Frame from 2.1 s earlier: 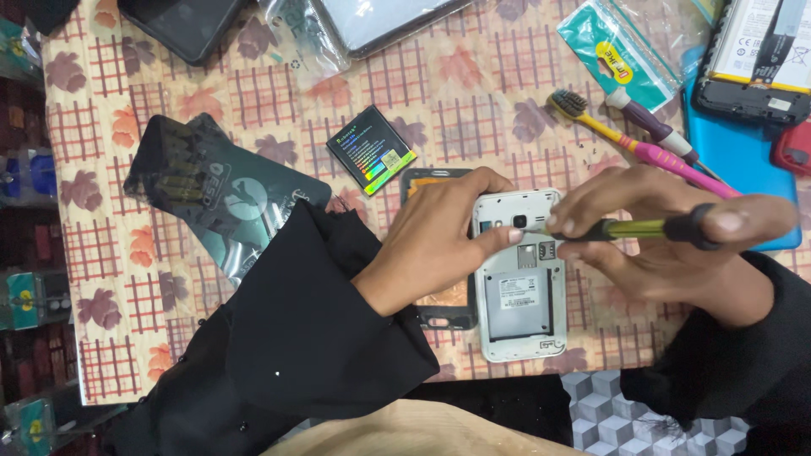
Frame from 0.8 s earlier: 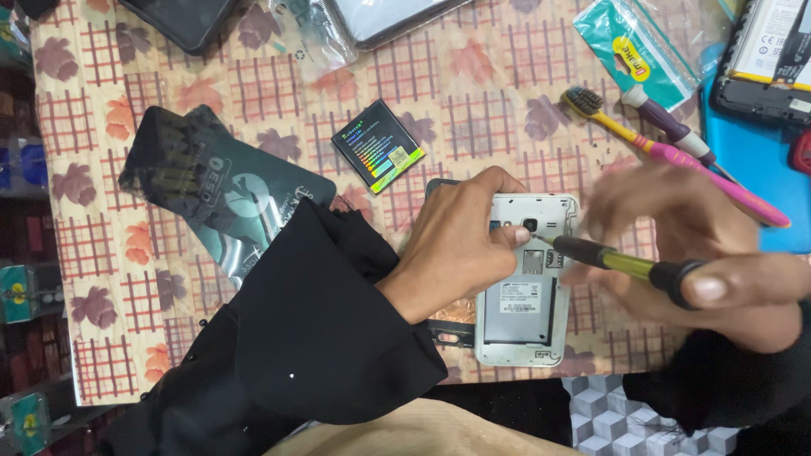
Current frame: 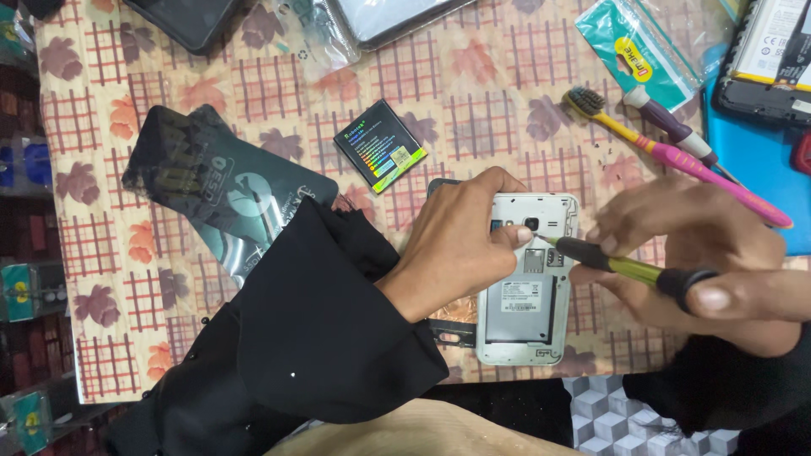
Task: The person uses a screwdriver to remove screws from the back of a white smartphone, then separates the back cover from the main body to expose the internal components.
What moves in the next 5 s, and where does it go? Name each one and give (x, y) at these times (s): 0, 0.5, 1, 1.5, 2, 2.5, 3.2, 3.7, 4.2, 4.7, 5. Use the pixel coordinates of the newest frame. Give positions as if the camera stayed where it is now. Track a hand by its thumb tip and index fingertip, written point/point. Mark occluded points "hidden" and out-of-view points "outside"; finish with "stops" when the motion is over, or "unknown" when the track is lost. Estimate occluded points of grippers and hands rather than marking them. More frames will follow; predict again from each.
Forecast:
black and green screwdriver: (623, 267) (618, 255) (626, 253) (626, 265) (621, 251) (626, 242) (628, 243) (631, 257) (620, 274) (621, 255) (753, 115)
right hand: (595, 283)/(640, 257) (592, 267)/(601, 241) (604, 271)/(612, 244) (599, 268)/(620, 233) (596, 263)/(708, 245) (595, 259)/(628, 213) (601, 259)/(598, 236) (609, 281)/(576, 251) (662, 288)/(582, 259) (642, 270)/(599, 242) (707, 136)/(712, 118)

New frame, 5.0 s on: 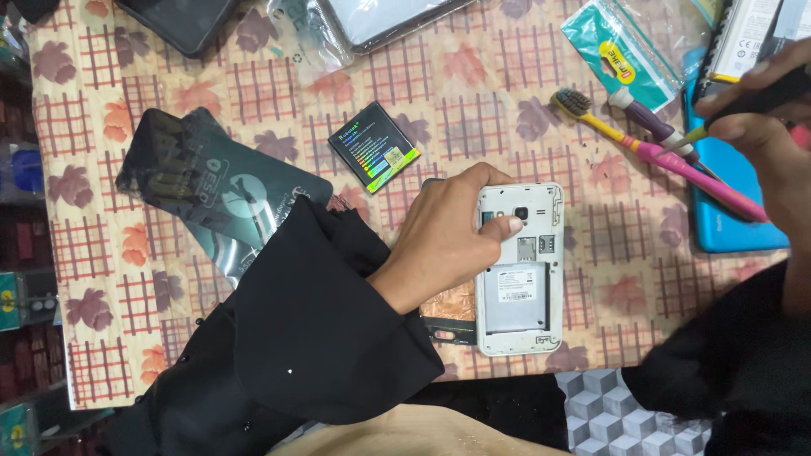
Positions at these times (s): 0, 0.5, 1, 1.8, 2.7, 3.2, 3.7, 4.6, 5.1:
black and green screwdriver: (735, 111) (632, 219) (605, 251) (609, 248) (630, 209) (618, 244) (619, 245) (618, 242) (631, 242)
right hand: (692, 132)/(696, 114) (599, 279)/(589, 231) (614, 296)/(592, 239) (604, 283)/(557, 248) (583, 231)/(693, 180) (595, 258)/(626, 228) (601, 263)/(695, 237) (593, 257)/(687, 224) (591, 257)/(608, 212)

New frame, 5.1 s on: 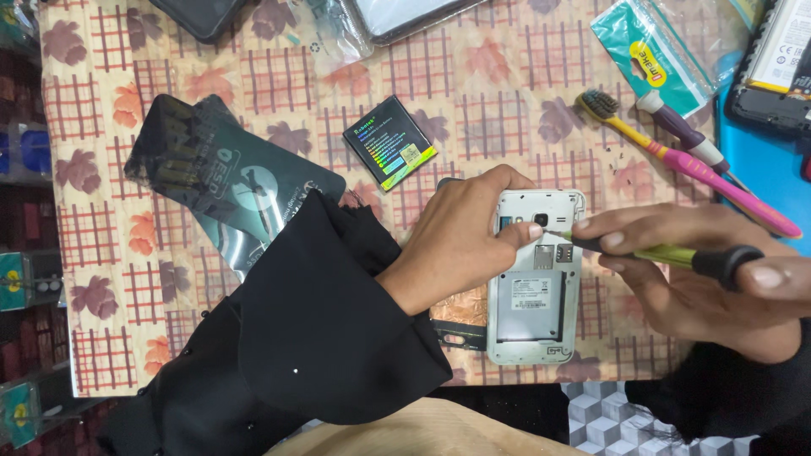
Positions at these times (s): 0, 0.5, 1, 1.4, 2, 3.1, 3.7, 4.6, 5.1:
black and green screwdriver: (650, 252) (651, 269) (653, 270) (668, 193) (685, 104) (683, 143) stops
purple and white screwdriver: (693, 137) (693, 137) (693, 137) (693, 137) (693, 137) (726, 175) (695, 256) (635, 279) (640, 272)
right hand: (607, 266)/(628, 220) (623, 297)/(607, 254) (738, 298)/(621, 263) (688, 195)/(692, 153) (691, 140)/(700, 100) (688, 191)/(705, 159) (678, 248)/(693, 214) (655, 322)/(679, 277) (617, 295)/(709, 299)

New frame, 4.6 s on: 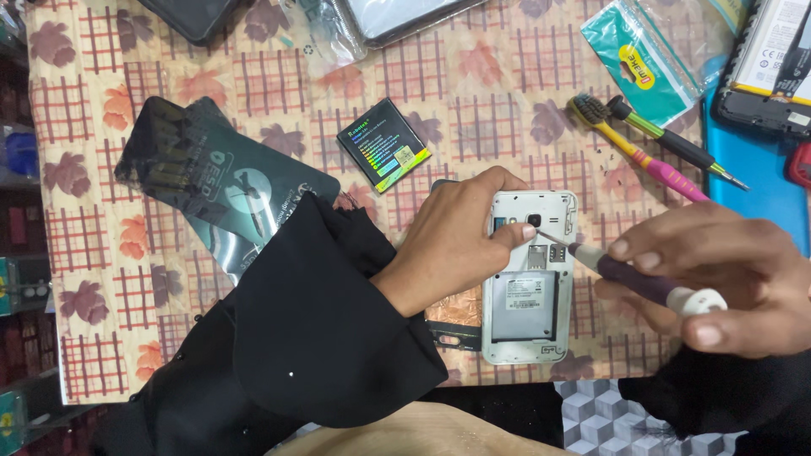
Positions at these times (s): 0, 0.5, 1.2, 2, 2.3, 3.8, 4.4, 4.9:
right hand: (649, 318)/(671, 273) (611, 292)/(702, 293) (671, 311)/(609, 273) (714, 314)/(588, 255) (717, 317)/(593, 263) (711, 320)/(588, 261) (714, 320)/(593, 271) (706, 308)/(592, 264)

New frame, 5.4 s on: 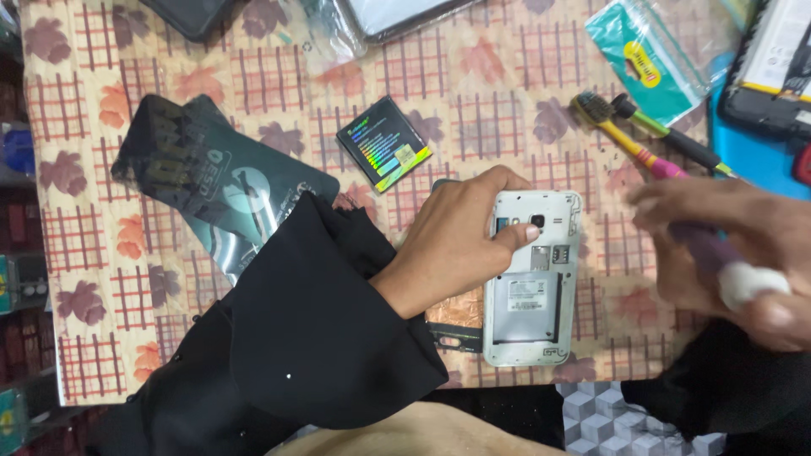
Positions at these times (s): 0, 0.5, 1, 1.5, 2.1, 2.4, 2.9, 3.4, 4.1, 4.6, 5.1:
white smartphone body: (532, 279) (554, 175) (478, 103) (466, 125) (454, 123) (563, 176) (549, 229) (565, 227) (556, 247) (479, 146) (471, 153)
purple and white screwdriver: (703, 247) (728, 62) (725, 75) (713, 99) (687, 131) stops
left hand: (528, 233)/(522, 199) (535, 216)/(529, 162) (508, 176)/(508, 171) (504, 171)/(502, 175) (488, 168)/(485, 182) (513, 185)/(530, 154) (548, 220)/(540, 181) (566, 221)/(545, 194) (565, 230)/(539, 203) (539, 164)/(543, 146) (524, 189)/(510, 187)
right hand: (738, 288)/(656, 224) (750, 112)/(740, 67) (740, 126)/(740, 80) (717, 132)/(715, 84) (668, 155)/(680, 101) (647, 168)/(645, 141) (629, 230)/(633, 158) (609, 220)/(614, 184) (619, 224)/(661, 193) (683, 148)/(698, 121) (677, 142)/(693, 117)

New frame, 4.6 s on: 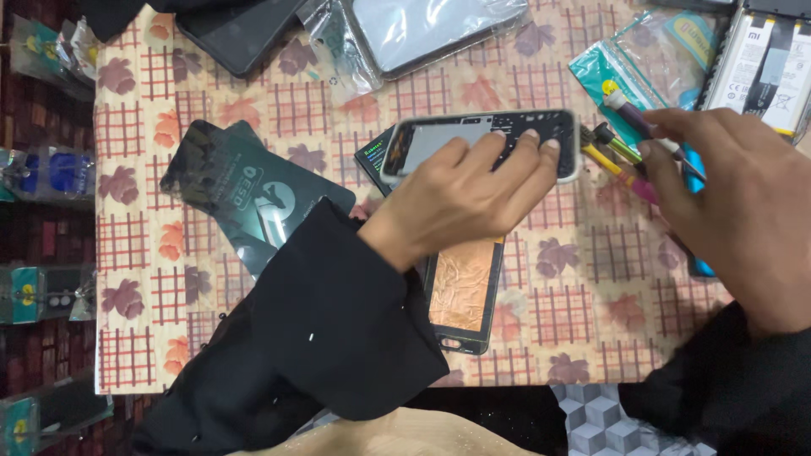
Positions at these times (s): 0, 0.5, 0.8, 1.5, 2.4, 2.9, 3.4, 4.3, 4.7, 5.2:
white smartphone body: (479, 147) (471, 159) (470, 162) (514, 186) (526, 212) (537, 215) (532, 210) (544, 220) (543, 214) (549, 181)
left hand: (531, 163)/(534, 146) (520, 191)/(507, 189) (527, 164)/(532, 144) (518, 163)/(514, 126) (521, 227)/(480, 165) (520, 230)/(486, 185) (524, 219)/(488, 125) (534, 235)/(498, 210) (535, 230)/(499, 202) (526, 231)/(493, 202)
right hand: (655, 150)/(665, 126) (648, 143)/(660, 121) (649, 158)/(659, 129) (646, 153)/(661, 116) (561, 230)/(570, 178) (534, 238)/(580, 210) (539, 233)/(573, 182) (557, 232)/(590, 159) (557, 225)/(591, 155) (556, 231)/(604, 120)

